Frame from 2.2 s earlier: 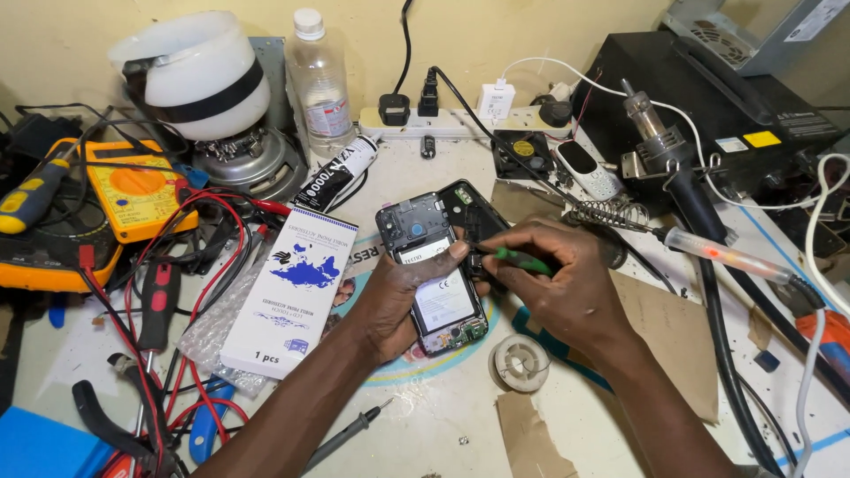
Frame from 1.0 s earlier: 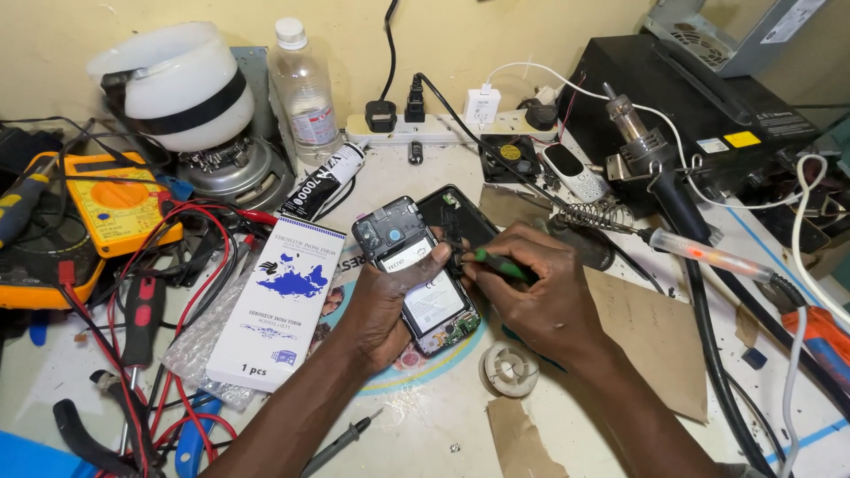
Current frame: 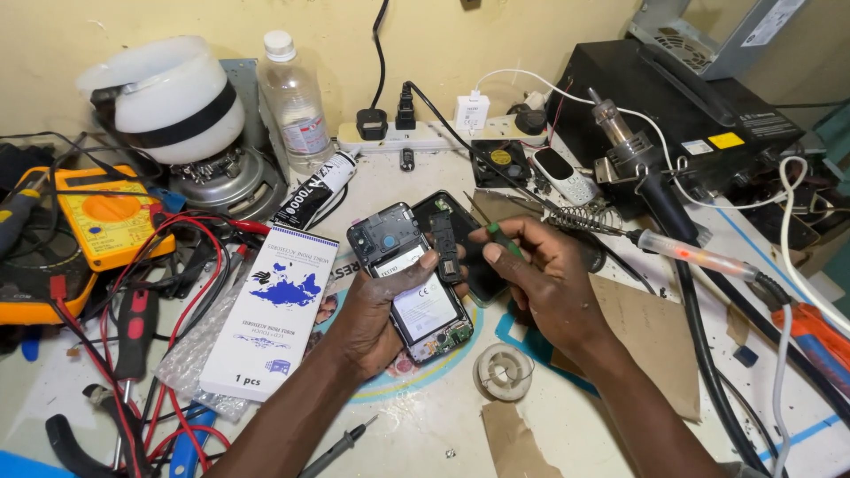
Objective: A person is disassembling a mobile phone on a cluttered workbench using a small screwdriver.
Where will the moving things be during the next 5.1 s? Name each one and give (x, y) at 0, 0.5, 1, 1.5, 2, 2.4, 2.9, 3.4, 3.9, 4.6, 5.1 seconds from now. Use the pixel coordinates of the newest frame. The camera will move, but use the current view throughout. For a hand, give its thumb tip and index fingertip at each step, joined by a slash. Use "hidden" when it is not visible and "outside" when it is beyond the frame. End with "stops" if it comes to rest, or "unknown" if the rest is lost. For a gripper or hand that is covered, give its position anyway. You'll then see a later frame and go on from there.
opened smartphone with exposed battery: (410, 283) (419, 293) (399, 275) (395, 269) (392, 271) (395, 276) (398, 275) (396, 275) (395, 275) (382, 246) (441, 248)
small green screwdriver: (499, 236) (511, 237) (534, 226) (510, 248) (467, 292) (457, 305) (454, 309) (460, 310) (454, 314) (498, 259) (597, 213)
small black phone speaker cover: (446, 248) (470, 261) (496, 260) (465, 291) (437, 320) (423, 328) (422, 327) (424, 327) (420, 329) (442, 274) (511, 223)
left hand: (437, 267)/(437, 235) (447, 277)/(453, 247) (421, 274)/(423, 220) (411, 254)/(408, 215) (408, 240)/(410, 222) (416, 249)/(426, 233) (415, 254)/(428, 239) (413, 252)/(424, 236) (411, 249)/(420, 230) (375, 214)/(387, 189) (353, 244)/(473, 235)
right hand: (490, 246)/(480, 231) (480, 250)/(487, 242) (499, 243)/(509, 203) (502, 270)/(500, 253) (455, 315)/(454, 298) (447, 322)/(447, 303) (444, 329)/(433, 301) (446, 329)/(436, 303) (443, 324)/(432, 305) (439, 285)/(481, 296) (518, 233)/(575, 243)

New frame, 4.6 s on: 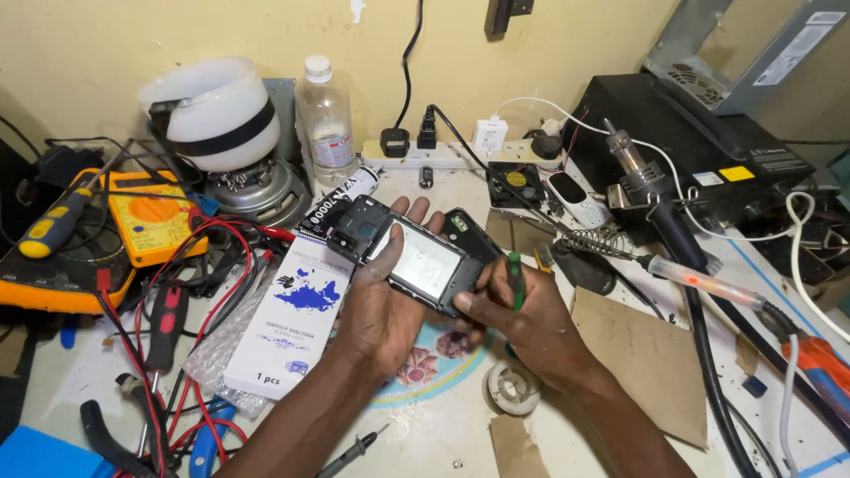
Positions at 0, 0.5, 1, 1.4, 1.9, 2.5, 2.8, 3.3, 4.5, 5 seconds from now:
opened smartphone with exposed battery: (405, 256) (463, 261) (446, 351) (438, 356) (420, 330) (421, 319) (422, 319) (426, 318) (420, 306) (419, 304)
small green screwdriver: (515, 274) (612, 235) (561, 252) (548, 258) (539, 226) (551, 251) (543, 253) (545, 253) (514, 270) (500, 280)
small black phone speaker cover: (461, 285) (530, 240) (486, 287) (476, 289) (445, 264) (420, 254) (419, 255) (415, 254) (392, 248) (388, 247)
left hand: (401, 226)/(412, 203) (387, 252)/(494, 249) (467, 263)/(491, 305) (462, 271)/(499, 332) (426, 240)/(469, 279) (446, 269)/(469, 271) (454, 279)/(471, 273) (457, 288)/(468, 263) (437, 263)/(444, 242) (431, 256)/(439, 239)
right hand: (457, 296)/(497, 308) (534, 250)/(590, 262) (494, 289)/(549, 286) (483, 288)/(538, 293) (556, 235)/(533, 232) (541, 249)/(543, 246) (537, 247)/(538, 244) (560, 244)/(551, 242) (514, 276)/(510, 260) (503, 287)/(497, 267)

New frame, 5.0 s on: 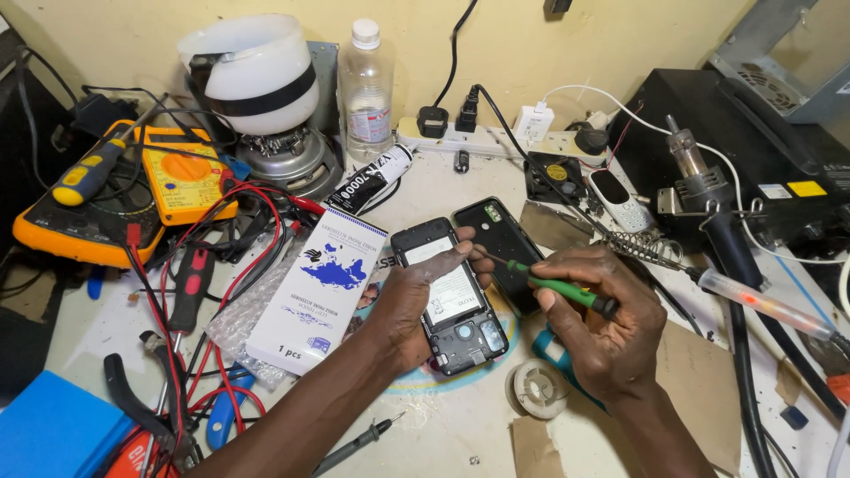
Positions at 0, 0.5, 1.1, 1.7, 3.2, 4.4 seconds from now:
opened smartphone with exposed battery: (449, 296) (456, 303) (465, 319) (470, 326) stops
small green screwdriver: (545, 281) (563, 273) (588, 271) (578, 267) (542, 249) (571, 241)
small black phone speaker cover: (422, 234) (443, 235) (480, 252) (486, 258) stops
left hand: (468, 248)/(475, 231) (473, 252)/(494, 239) (492, 268)/(522, 302) (509, 290)/(521, 252) (505, 320)/(518, 293) (501, 317)/(521, 290)
right hand: (547, 289)/(541, 268) (570, 279)/(568, 258) (585, 270)/(582, 258) (574, 268)/(570, 257) (545, 230)/(564, 239) (562, 247)/(560, 240)

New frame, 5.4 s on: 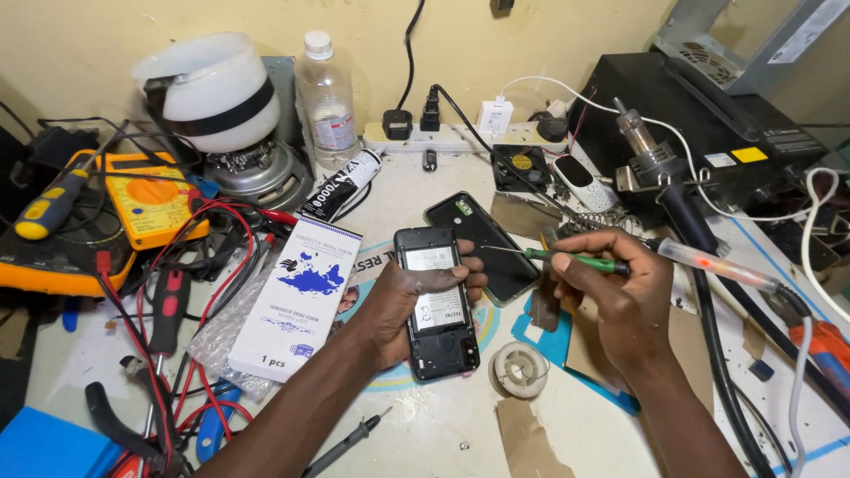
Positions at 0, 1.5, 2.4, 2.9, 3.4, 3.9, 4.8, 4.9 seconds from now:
small green screwdriver: (558, 258) (545, 271) (542, 274) (544, 269) (558, 270) (549, 269) (497, 358) (490, 358)
left hand: (468, 273)/(473, 244) (471, 267)/(466, 241) (470, 263)/(465, 241) (445, 236)/(465, 238) (439, 232)/(463, 239) stops
right hand: (556, 260)/(558, 247) (542, 270)/(545, 254) (538, 275)/(540, 262) (544, 267)/(552, 255) (557, 270)/(561, 258) (548, 270)/(551, 262) (493, 363)/(493, 351) (486, 365)/(486, 348)

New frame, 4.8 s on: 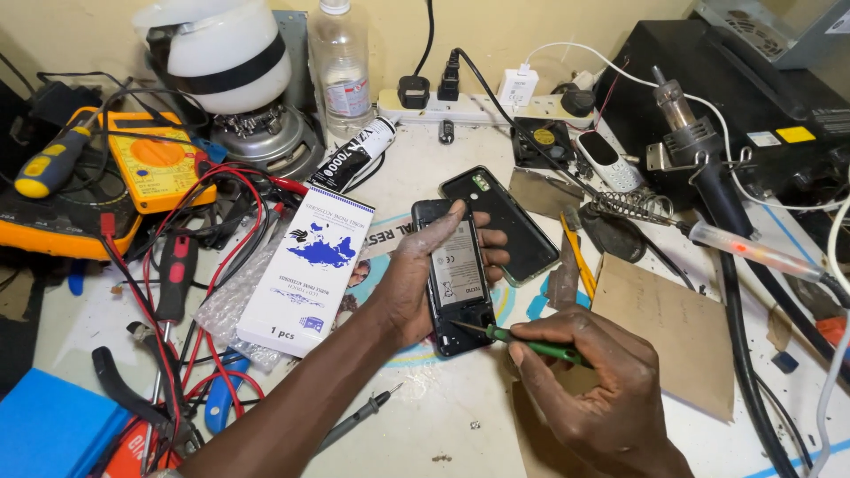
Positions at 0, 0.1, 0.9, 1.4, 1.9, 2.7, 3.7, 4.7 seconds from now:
small green screwdriver: (521, 341) (513, 341) (509, 326) (490, 321) (492, 308) (514, 310) (513, 306) (610, 265)
right hand: (516, 346)/(516, 334) (509, 348)/(509, 330) (505, 332)/(506, 320) (496, 346)/(457, 313) (481, 314)/(484, 301) (509, 321)/(507, 310) (512, 314)/(512, 304) (614, 265)/(618, 259)

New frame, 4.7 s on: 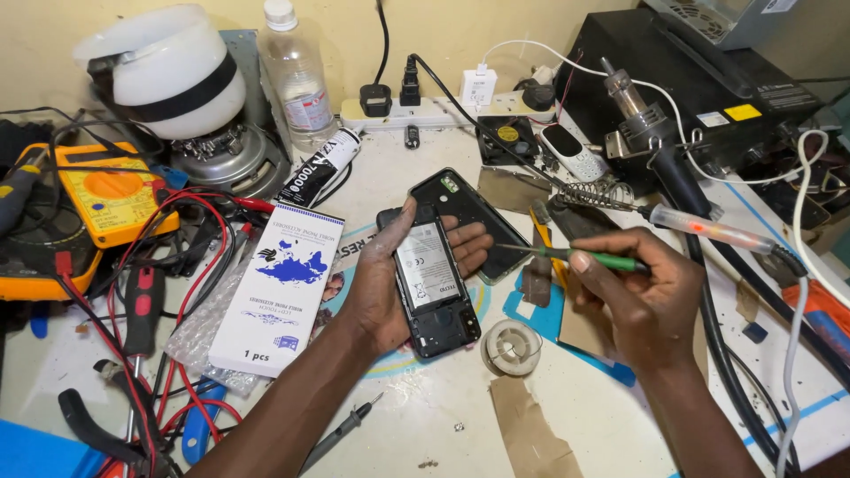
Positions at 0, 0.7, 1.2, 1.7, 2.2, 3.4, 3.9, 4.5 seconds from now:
small green screwdriver: (574, 256) (532, 312) (529, 310) (519, 310) (506, 309) (521, 297) (560, 251) (521, 259)
left hand: (410, 202)/(458, 219) (415, 200)/(461, 219) (361, 194)/(463, 214) stops
right hand: (577, 256)/(581, 250) (529, 312)/(531, 308) (526, 316)/(523, 302) (558, 322)/(499, 312) (513, 311)/(512, 306) (528, 310)/(509, 288) (554, 264)/(557, 251) (519, 216)/(509, 196)

